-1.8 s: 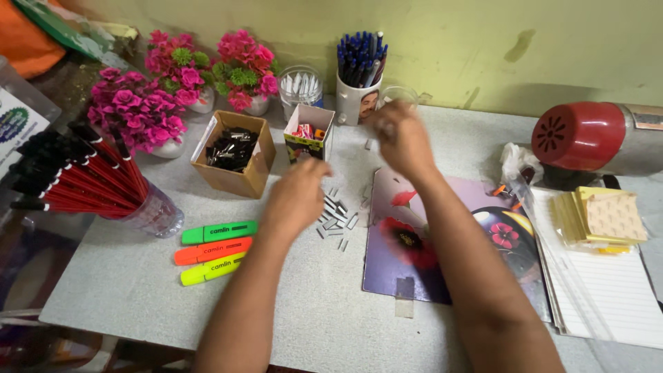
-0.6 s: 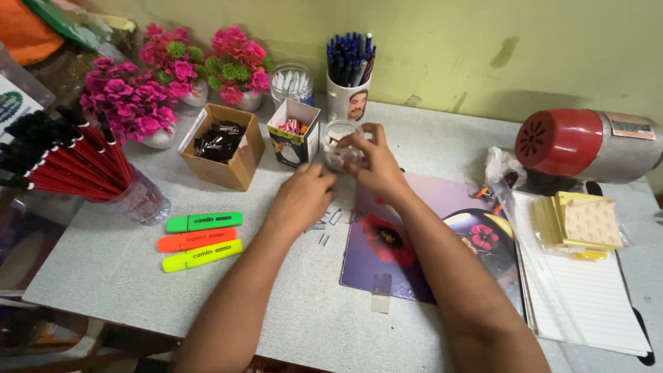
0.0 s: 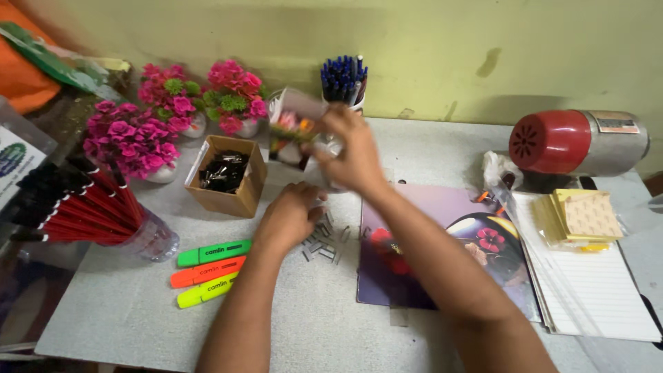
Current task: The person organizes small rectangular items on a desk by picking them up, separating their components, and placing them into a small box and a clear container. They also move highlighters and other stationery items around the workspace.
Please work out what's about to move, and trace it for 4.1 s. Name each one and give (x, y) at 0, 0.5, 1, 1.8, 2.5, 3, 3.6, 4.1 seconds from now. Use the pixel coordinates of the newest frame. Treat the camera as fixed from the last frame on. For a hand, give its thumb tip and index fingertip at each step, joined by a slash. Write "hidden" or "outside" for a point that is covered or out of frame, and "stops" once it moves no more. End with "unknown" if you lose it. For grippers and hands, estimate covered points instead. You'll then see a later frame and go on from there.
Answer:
small black open carton: (294, 128) (418, 128) (418, 126) (418, 126) (418, 126) (418, 126) (400, 121) (349, 153)
small clear container of white pieces: (329, 155) (329, 155) (329, 155) (332, 167) (343, 172) (333, 159) (306, 152) (306, 152)
left hand: (322, 209)/(322, 195) (311, 202)/(315, 194) (305, 229)/(306, 203) (320, 240)/(324, 217) (326, 165)/(322, 167) (317, 160)/(309, 153) (334, 215)/(306, 185) (336, 225)/(333, 207)
right hand: (308, 149)/(319, 129) (423, 132)/(437, 123) (336, 228)/(314, 213) (337, 168)/(340, 150) (336, 196)/(349, 152) (327, 189)/(347, 143) (401, 135)/(395, 121) (362, 158)/(358, 145)

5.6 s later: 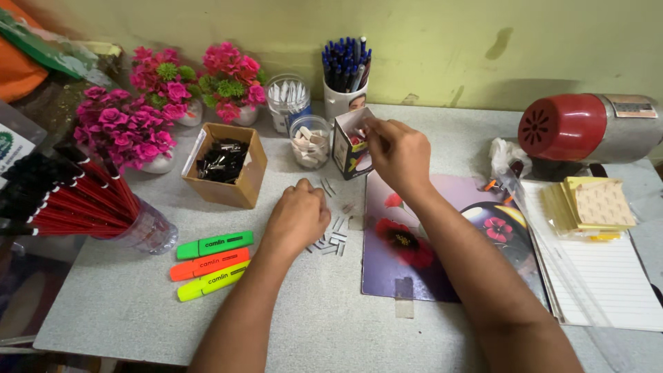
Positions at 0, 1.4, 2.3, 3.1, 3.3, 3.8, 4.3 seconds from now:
bunch of silver staple strips: (330, 233) (330, 230) (331, 222) (334, 225) (339, 223) (325, 218) (327, 208)
left hand: (324, 214)/(320, 207) (364, 111)/(363, 108) (338, 245)/(323, 198) (349, 244)/(327, 191) (329, 212)/(328, 185) (327, 244)/(315, 197) (320, 210)/(323, 202)
right hand: (371, 129)/(367, 121) (385, 143)/(381, 141) (359, 214)/(345, 206) (371, 133)/(370, 127) (369, 137)/(364, 129) (342, 246)/(321, 197) (339, 218)/(330, 206)

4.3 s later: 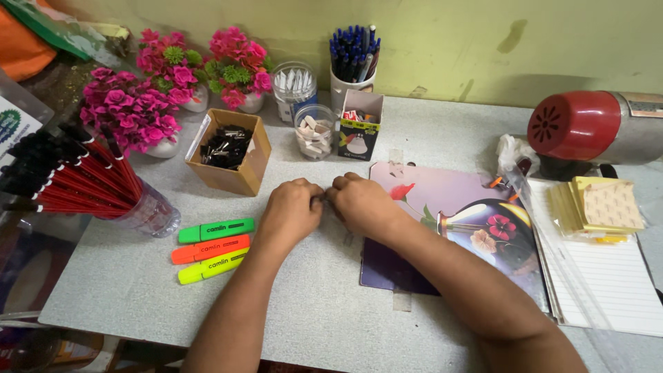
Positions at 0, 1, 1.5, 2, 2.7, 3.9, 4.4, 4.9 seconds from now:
bunch of silver staple strips: (325, 199) (350, 222) (350, 222) (350, 222) (338, 214) (323, 210) (323, 210) (327, 204)
left hand: (318, 201)/(321, 193) (319, 210)/(321, 203) (350, 142)/(343, 134) (352, 124)/(355, 116) (348, 216)/(347, 205) (353, 101)/(340, 108) (331, 122)/(333, 116) (305, 170)/(309, 163)
right hand: (337, 210)/(329, 197) (364, 104)/(356, 93) (399, 125)/(391, 107) (387, 136)/(378, 128) (388, 140)/(382, 130) (385, 139)/(378, 131) (401, 133)/(392, 129) (331, 231)/(310, 225)

